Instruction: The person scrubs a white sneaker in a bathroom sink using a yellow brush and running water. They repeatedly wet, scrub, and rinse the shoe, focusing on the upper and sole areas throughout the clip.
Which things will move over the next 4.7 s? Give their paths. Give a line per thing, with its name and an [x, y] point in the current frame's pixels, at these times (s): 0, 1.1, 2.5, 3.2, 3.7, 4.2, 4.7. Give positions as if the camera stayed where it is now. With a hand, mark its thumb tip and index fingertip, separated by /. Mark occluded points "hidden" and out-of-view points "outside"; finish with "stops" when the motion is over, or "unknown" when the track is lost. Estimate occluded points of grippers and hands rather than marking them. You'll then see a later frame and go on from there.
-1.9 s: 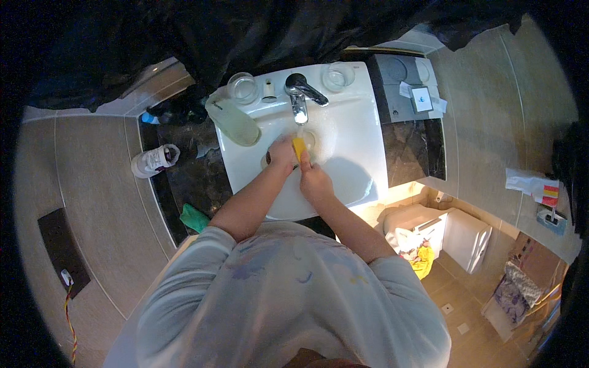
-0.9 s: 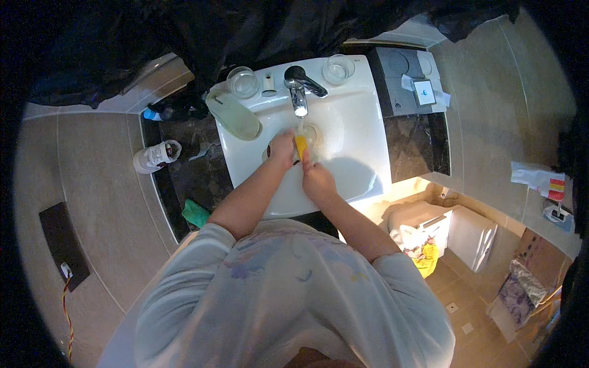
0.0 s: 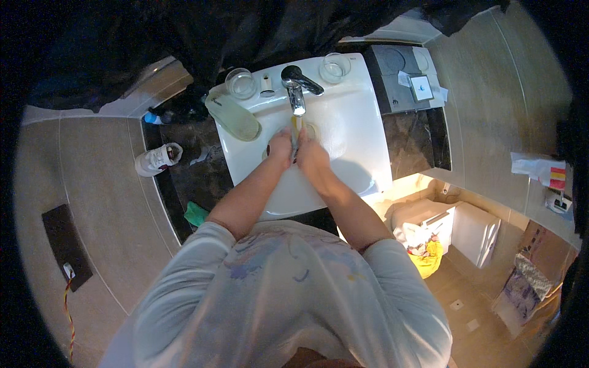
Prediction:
white sneaker with dark red trim: [299, 143] [303, 141] [309, 142] [303, 130] [298, 131] [305, 133] [311, 131]
yellow scrub brush: [296, 136] [321, 145] [337, 142] [311, 117] [307, 131] [308, 139] [308, 143]
left hand: [286, 128]/[292, 130] [306, 130]/[303, 135] [309, 132]/[307, 135] [294, 124]/[299, 121] [281, 127]/[276, 124] [288, 143]/[281, 134] [292, 140]/[289, 140]
right hand: [301, 143]/[305, 136] [325, 161]/[327, 142] [341, 160]/[343, 138] [315, 135]/[317, 122] [315, 149]/[313, 132] [315, 147]/[315, 142] [300, 142]/[296, 144]

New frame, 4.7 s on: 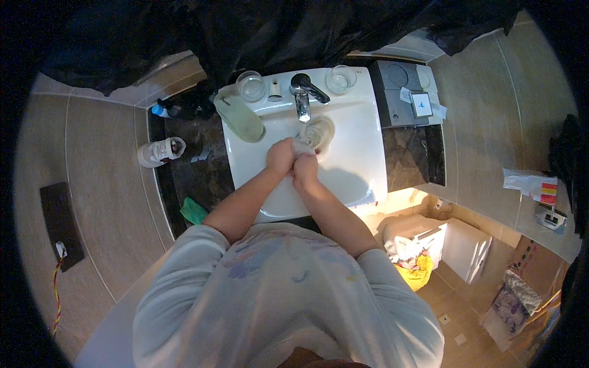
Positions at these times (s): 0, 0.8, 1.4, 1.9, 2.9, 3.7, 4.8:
white sneaker with dark red trim: [313, 139] [312, 147] [309, 146] [307, 145] [301, 162] [304, 152] [308, 154]
yellow scrub brush: [309, 150] [307, 157] [301, 157] [318, 160] [310, 166] [311, 147] [322, 147]
left hand: [294, 145]/[291, 145] [297, 151]/[295, 153] [289, 148]/[289, 152] [301, 162]/[298, 148] [302, 155]/[298, 150] [298, 140]/[294, 134] [303, 144]/[296, 137]
right hand: [301, 148]/[298, 150] [309, 155]/[309, 157] [303, 162]/[304, 163] [324, 169]/[321, 162] [321, 180]/[323, 179] [318, 148]/[319, 143] [333, 145]/[335, 144]

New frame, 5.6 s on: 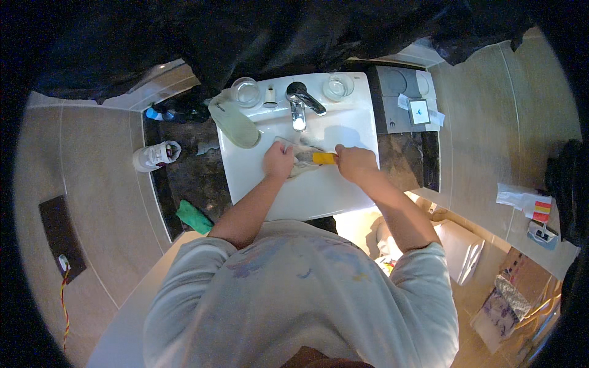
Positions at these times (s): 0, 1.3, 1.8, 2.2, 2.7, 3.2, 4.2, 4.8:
white sneaker with dark red trim: [300, 156] [297, 152] [300, 152] [297, 150] [296, 150] [285, 163] [285, 155] [307, 153]
yellow scrub brush: [324, 158] [316, 162] [312, 162] [309, 150] [311, 136] [317, 142] [328, 155] hidden
left hand: [292, 148]/[284, 152] [288, 156]/[286, 140] [288, 156]/[286, 139] [288, 155]/[286, 139] [289, 154]/[284, 138] [281, 150]/[281, 143] [277, 140]/[286, 142] [298, 138]/[297, 132]
right hand: [340, 158]/[342, 155] [322, 166]/[321, 162] [316, 166]/[316, 164] [318, 154]/[320, 150] [311, 152]/[314, 137] [303, 141]/[307, 144] [302, 134]/[311, 122] [317, 140]/[316, 125]

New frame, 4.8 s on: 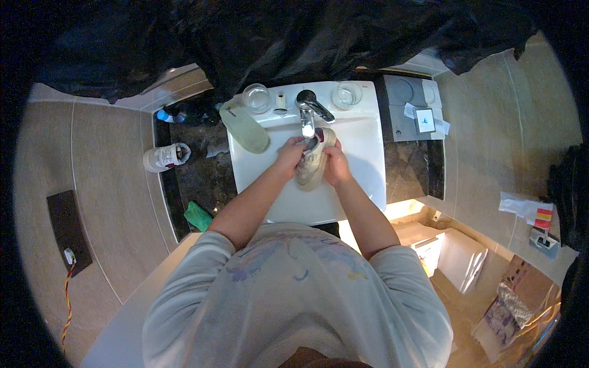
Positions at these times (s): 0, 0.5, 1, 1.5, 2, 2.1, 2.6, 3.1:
white sneaker with dark red trim: [314, 160] [309, 159] [324, 157] [306, 164] stops
left hand: [306, 145]/[305, 139] [299, 159]/[301, 139] [312, 160]/[304, 149] [306, 159]/[305, 151] [306, 157]/[304, 149] [306, 156]/[303, 148] [299, 133]/[300, 141] [306, 140]/[301, 149]
right hand: [324, 147]/[323, 133] [324, 138]/[315, 144] [332, 161]/[342, 159] [321, 146]/[317, 146] [310, 155]/[310, 144] [312, 151]/[312, 144] [305, 138]/[310, 133] [311, 137]/[310, 139]

